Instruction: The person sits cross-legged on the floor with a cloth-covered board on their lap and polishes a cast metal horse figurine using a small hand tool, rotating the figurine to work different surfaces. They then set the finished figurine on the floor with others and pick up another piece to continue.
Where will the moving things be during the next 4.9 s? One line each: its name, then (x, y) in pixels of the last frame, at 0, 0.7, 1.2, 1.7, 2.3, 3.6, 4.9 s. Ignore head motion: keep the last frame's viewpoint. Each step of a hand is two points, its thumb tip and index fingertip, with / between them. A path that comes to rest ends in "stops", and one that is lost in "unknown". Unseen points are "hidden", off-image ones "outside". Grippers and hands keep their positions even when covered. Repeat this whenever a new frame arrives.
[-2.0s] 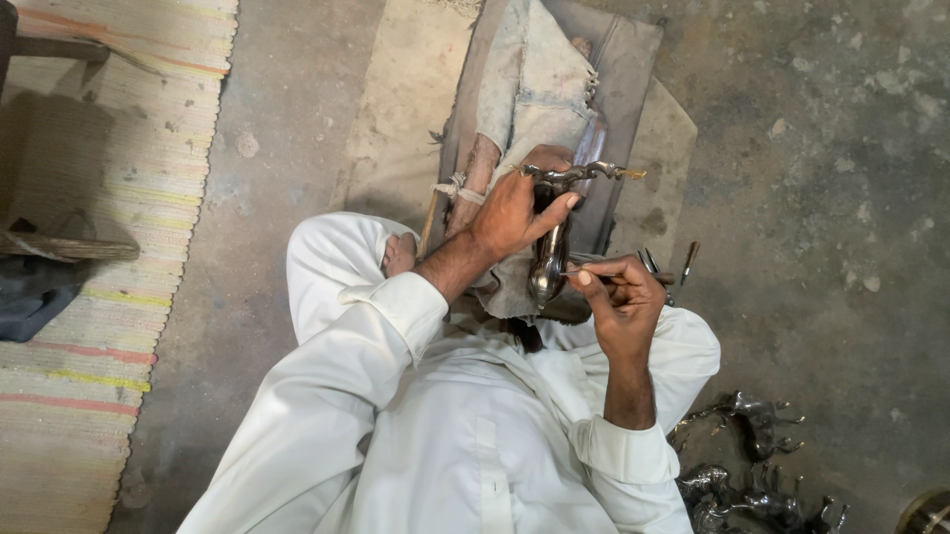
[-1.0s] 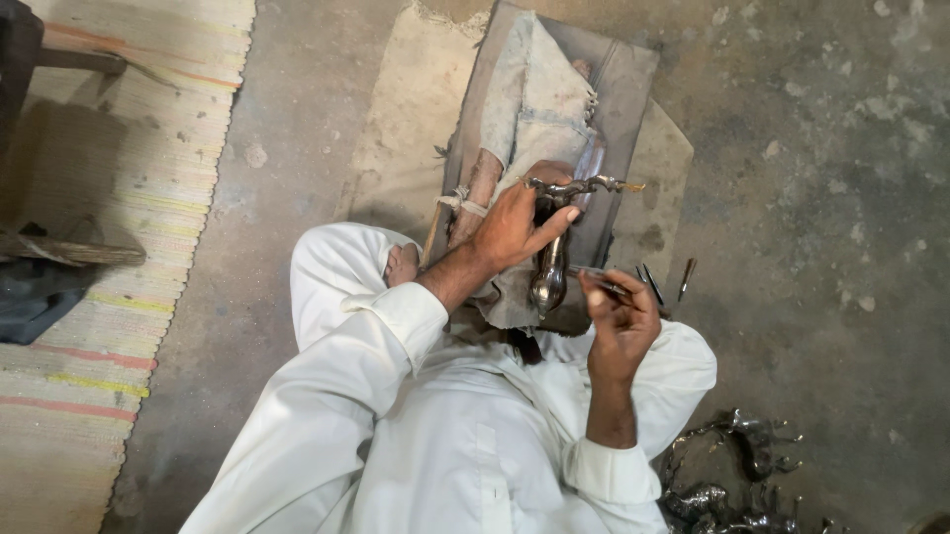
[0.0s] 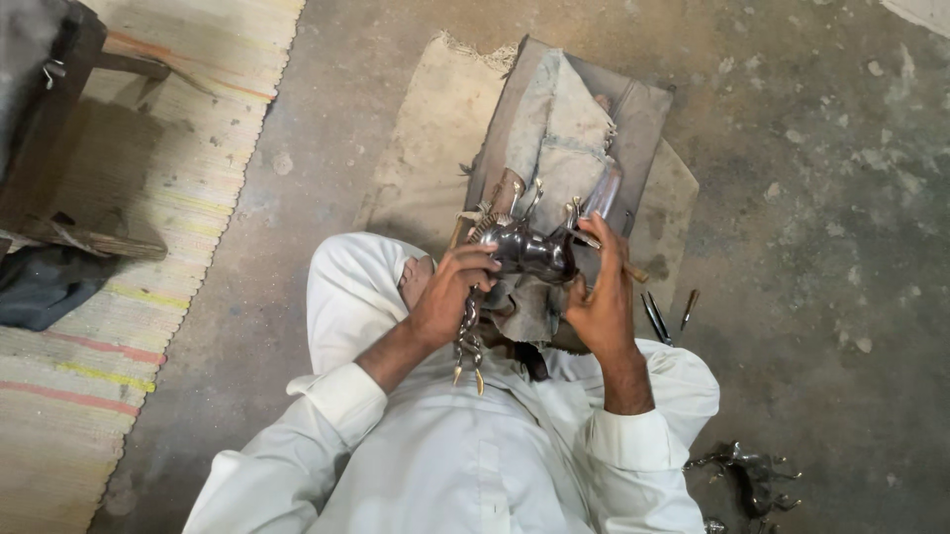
small wooden-handled metal tool: (610, 254) (619, 278) (618, 276) (616, 286) (614, 289) (614, 287) (584, 271)
left hand: (487, 286)/(487, 283) (498, 315)/(499, 308) (502, 321)/(498, 315) (503, 317)/(498, 312) (501, 318)/(496, 314) (501, 318)/(499, 313) (500, 315)/(512, 303)
right hand: (578, 281)/(602, 218) (581, 269)/(586, 261) (579, 267)/(585, 260) (577, 279)/(580, 271) (579, 280)/(581, 273) (579, 281)/(580, 271) (552, 265)/(559, 259)

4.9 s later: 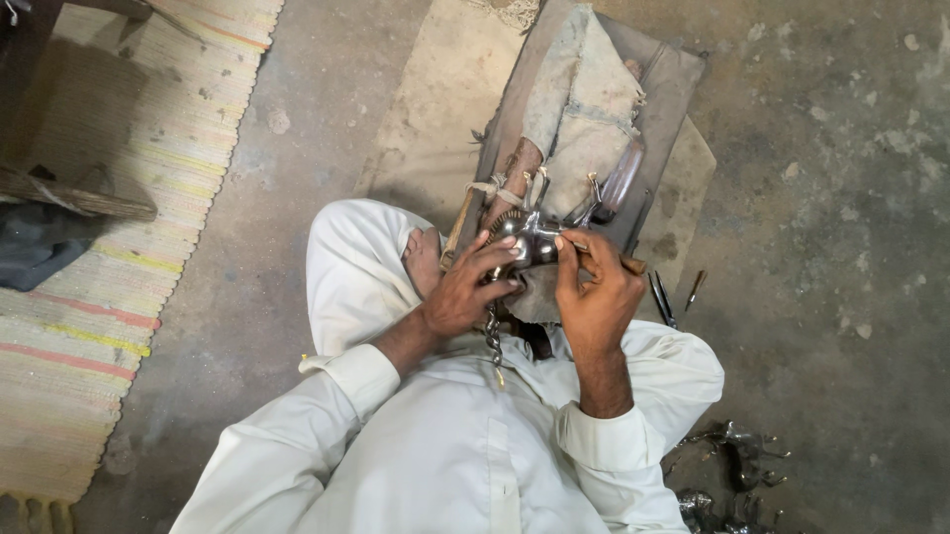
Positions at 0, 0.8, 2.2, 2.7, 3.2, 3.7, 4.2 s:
small wooden-handled metal tool: (594, 249) (586, 240) (586, 258) (656, 269) (618, 254) (592, 245) (592, 245)
right hand: (561, 242)/(569, 235) (552, 232)/(560, 227) (557, 261)/(557, 251) (626, 254)/(633, 250) (582, 246)/(588, 236) (560, 235)/(567, 228) (562, 238)/(567, 233)

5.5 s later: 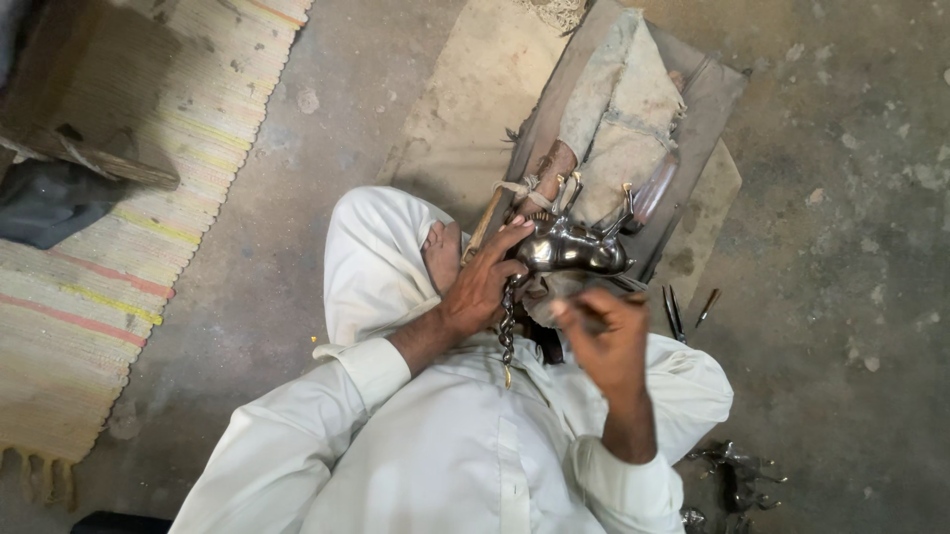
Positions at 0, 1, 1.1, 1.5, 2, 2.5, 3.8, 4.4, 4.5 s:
shiny dark metal animal figurine: (561, 248) (576, 273) (581, 269) (601, 254) (587, 238) (579, 242) stops
small wooden-handled metal tool: (603, 304) (587, 347) (600, 350) (627, 375) (604, 333) (694, 333) (656, 233) stops
left hand: (518, 285)/(523, 262) (535, 293)/(566, 269) (546, 289)/(583, 274) (599, 315)/(640, 320) (583, 268)/(613, 216) (570, 268)/(569, 210) (578, 278)/(579, 204) stops
right hand: (556, 306)/(557, 302) (547, 361)/(555, 347) (557, 361)/(568, 347) (580, 390)/(590, 372) (587, 331)/(583, 320) (661, 316)/(671, 305) (614, 233)/(617, 225) stops

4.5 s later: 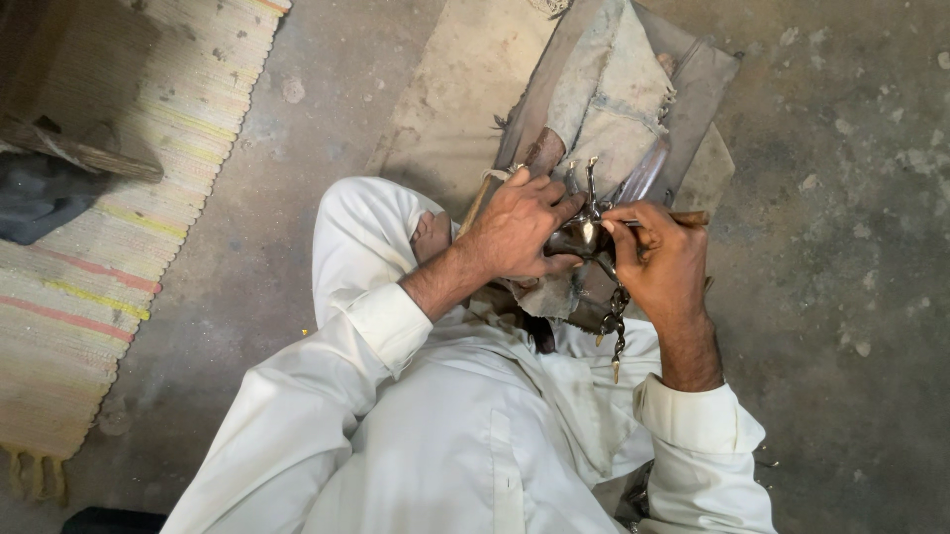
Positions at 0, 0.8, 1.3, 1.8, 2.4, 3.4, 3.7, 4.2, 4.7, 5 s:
small wooden-handled metal tool: (649, 221) (651, 240) (648, 252) (643, 261) (647, 235) (645, 250) (642, 258) (671, 263) (652, 266) (650, 261)
left hand: (576, 268)/(577, 192) (576, 270)/(576, 194) (577, 269)/(576, 193) (576, 269)/(577, 195) (576, 270)/(576, 195) (580, 268)/(580, 193) (578, 271)/(576, 194) (568, 267)/(572, 193) (561, 270)/(563, 197) (559, 270)/(559, 199)
right hand: (609, 222)/(613, 216) (613, 240)/(613, 230) (615, 250)/(610, 240) (610, 256)/(606, 250) (606, 230)/(610, 220) (611, 249)/(607, 237) (608, 254)/(603, 244) (627, 249)/(632, 239) (612, 246)/(620, 240) (613, 243)/(622, 237)

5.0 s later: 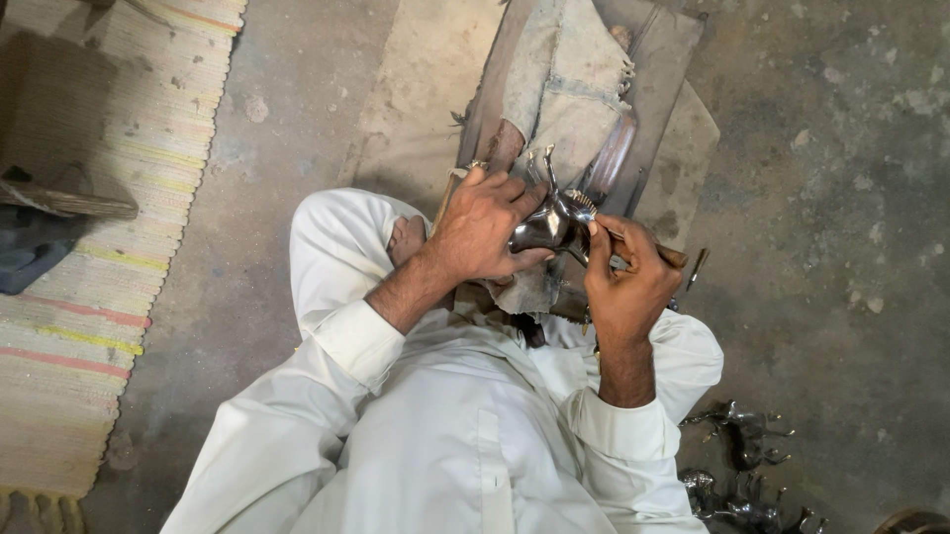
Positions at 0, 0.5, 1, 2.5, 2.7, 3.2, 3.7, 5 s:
small wooden-handled metal tool: (635, 242) (635, 243) (630, 258) (639, 238) (636, 242) (636, 252) (640, 235) (630, 191)
right hand: (596, 228)/(604, 220) (593, 228)/(600, 220) (594, 244)/(596, 235) (595, 231)/(599, 220) (595, 236)/(599, 225) (596, 244)/(594, 233) (598, 233)/(600, 223) (589, 203)/(592, 198)

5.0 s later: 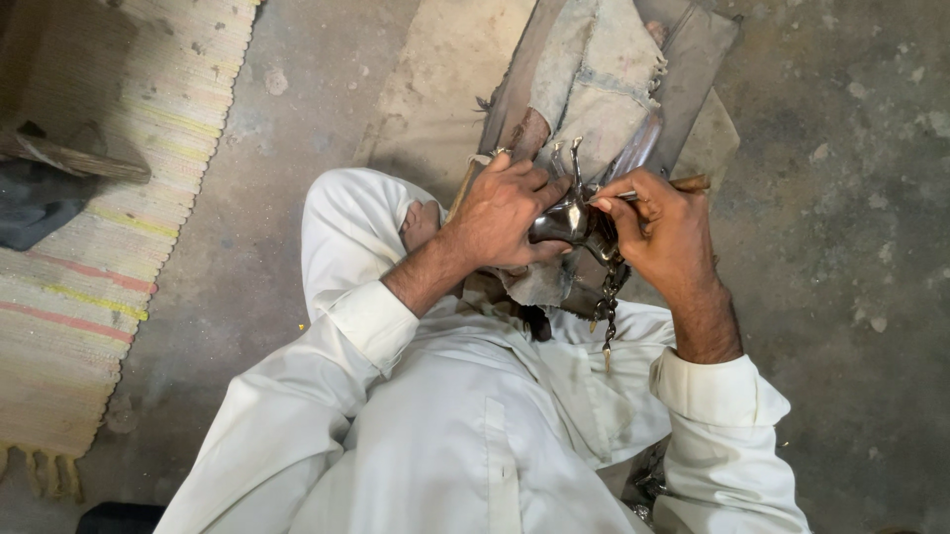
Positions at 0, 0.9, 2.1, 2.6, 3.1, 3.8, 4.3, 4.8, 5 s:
small wooden-handled metal tool: (647, 191) (650, 197) (648, 234) (645, 243) (669, 233) (665, 235) stops
right hand: (605, 200)/(608, 196) (610, 208)/(611, 203) (611, 234)/(610, 226) (610, 239)/(605, 232) (624, 228)/(625, 219) stops

